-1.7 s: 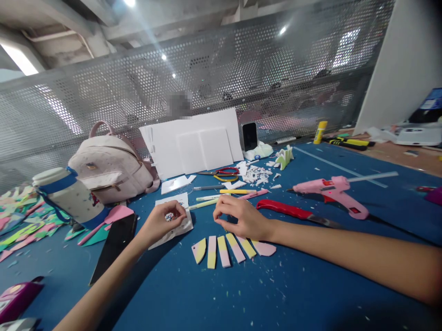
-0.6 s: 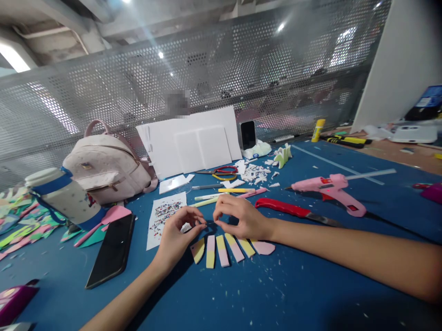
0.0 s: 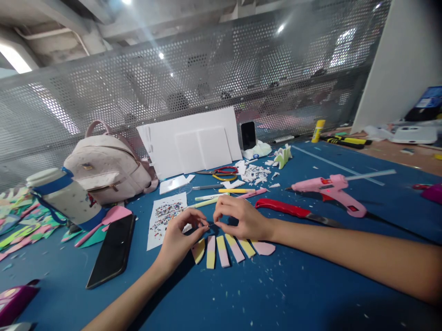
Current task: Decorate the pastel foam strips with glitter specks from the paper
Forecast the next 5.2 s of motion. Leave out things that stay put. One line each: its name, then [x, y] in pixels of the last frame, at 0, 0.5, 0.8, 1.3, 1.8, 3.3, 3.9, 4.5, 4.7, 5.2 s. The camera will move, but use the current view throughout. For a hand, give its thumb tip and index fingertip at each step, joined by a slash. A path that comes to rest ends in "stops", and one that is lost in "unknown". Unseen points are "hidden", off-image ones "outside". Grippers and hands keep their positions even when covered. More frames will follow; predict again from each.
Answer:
tiny glitter speck: [209, 227] [208, 226] [208, 225] [208, 226] [208, 225] hidden [219, 226] [220, 226] [220, 226] hidden
left hand: [208, 225]/[205, 221] [206, 224]/[204, 220] [206, 224]/[204, 219] [206, 224]/[204, 220] [205, 223]/[204, 220] [212, 233]/[222, 239] [212, 233]/[222, 239] [209, 226]/[217, 227] [208, 224]/[216, 226] [208, 225]/[213, 225]
right hand: [218, 222]/[217, 224] [219, 221]/[219, 223] [219, 221]/[218, 223] [219, 221]/[218, 223] [219, 221]/[218, 224] [221, 217]/[219, 217] [220, 212]/[219, 213] [220, 215]/[218, 217] [220, 215]/[214, 218] [221, 211]/[216, 215]

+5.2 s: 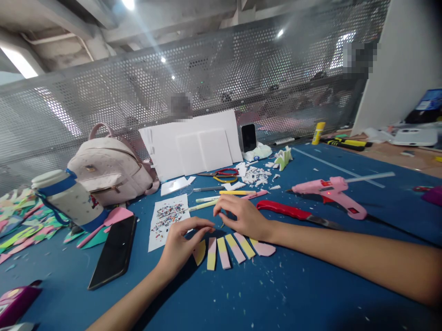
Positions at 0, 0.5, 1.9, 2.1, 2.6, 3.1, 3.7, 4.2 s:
left hand: [208, 226]/[214, 226] [206, 224]/[210, 228] [210, 230]/[212, 235] [210, 228]/[211, 233] [182, 215]/[182, 217] [183, 228]/[183, 231] [185, 227]/[184, 227] [183, 222]/[182, 226]
right hand: [222, 213]/[216, 216] [221, 215]/[215, 215] [217, 230]/[215, 231] [216, 226]/[215, 228] stops

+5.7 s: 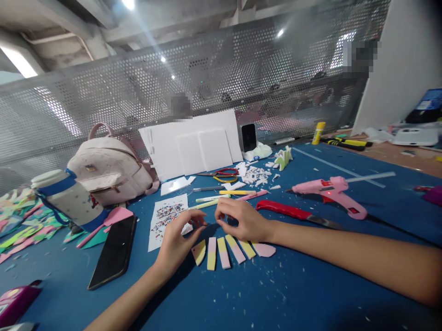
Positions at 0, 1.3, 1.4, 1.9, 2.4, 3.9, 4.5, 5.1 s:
tiny glitter speck: [206, 224] [206, 225] [206, 225] [206, 223] [209, 226] [216, 227] hidden hidden
left hand: [203, 225]/[206, 217] [203, 225]/[206, 217] [203, 225]/[206, 217] [202, 224]/[206, 218] [206, 227]/[209, 224] [211, 232]/[217, 227] [213, 234]/[221, 233] [213, 238]/[220, 238]
right hand: [221, 221]/[220, 223] [221, 221]/[220, 223] [221, 221]/[220, 223] [220, 222]/[220, 223] [219, 224]/[219, 226] [219, 230]/[217, 229] [225, 232]/[220, 233] [219, 226]/[215, 231]

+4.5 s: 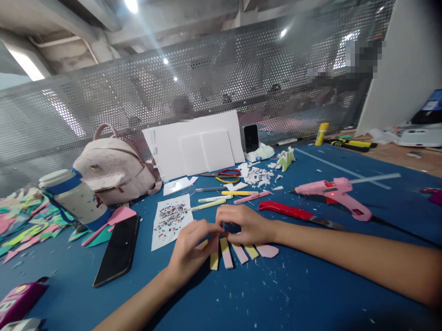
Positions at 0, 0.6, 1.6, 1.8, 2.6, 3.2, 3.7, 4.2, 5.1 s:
left hand: [216, 234]/[224, 233] [216, 238]/[223, 238] [214, 237]/[222, 237] [210, 232]/[217, 230] [209, 226]/[221, 223] [209, 228]/[217, 227] [214, 234]/[223, 234] [215, 236]/[223, 237] [211, 230]/[218, 230]
right hand: [228, 232]/[223, 233] [222, 227]/[218, 231] [223, 216]/[219, 221] [225, 215]/[221, 219] [225, 214]/[222, 218] [224, 219]/[216, 225] [220, 229]/[217, 230] [219, 231]/[214, 227] [220, 229]/[218, 231]

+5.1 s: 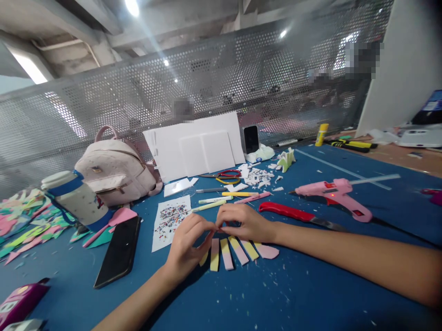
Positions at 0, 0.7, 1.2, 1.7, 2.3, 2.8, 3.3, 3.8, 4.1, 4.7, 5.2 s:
left hand: [211, 231]/[217, 231] [211, 230]/[218, 229] [209, 229]/[216, 228] [209, 229]/[217, 227] [200, 224]/[208, 217] [175, 218]/[174, 220] [175, 227]/[175, 227] [173, 229]/[172, 233] [172, 230]/[170, 235] [174, 223]/[171, 224] [174, 219]/[175, 221]

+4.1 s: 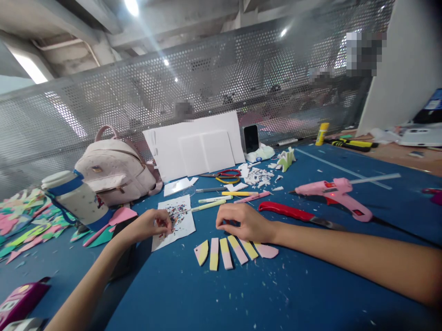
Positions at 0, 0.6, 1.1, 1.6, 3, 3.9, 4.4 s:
tiny glitter speck: hidden hidden hidden [174, 220] [210, 226] stops
left hand: [172, 230]/[171, 234] [174, 222]/[172, 223] [174, 218]/[175, 221] [175, 216]/[174, 220] [207, 226]/[209, 226] stops

